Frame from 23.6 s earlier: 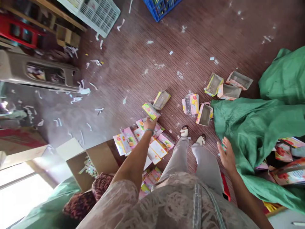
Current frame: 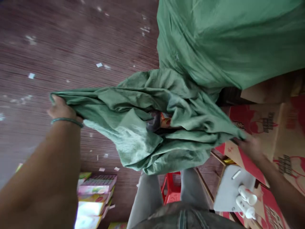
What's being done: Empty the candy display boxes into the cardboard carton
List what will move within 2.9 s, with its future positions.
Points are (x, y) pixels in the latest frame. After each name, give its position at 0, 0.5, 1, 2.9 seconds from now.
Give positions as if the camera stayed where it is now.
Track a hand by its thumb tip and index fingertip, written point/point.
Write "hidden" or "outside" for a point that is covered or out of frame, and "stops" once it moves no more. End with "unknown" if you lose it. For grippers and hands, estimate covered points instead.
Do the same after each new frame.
open green woven sack of candy boxes: (157, 124) (171, 129) (174, 117) (163, 118)
right hand: (230, 137)/(231, 138) (218, 153)/(213, 148) (235, 102)/(237, 103) (173, 66)/(179, 73)

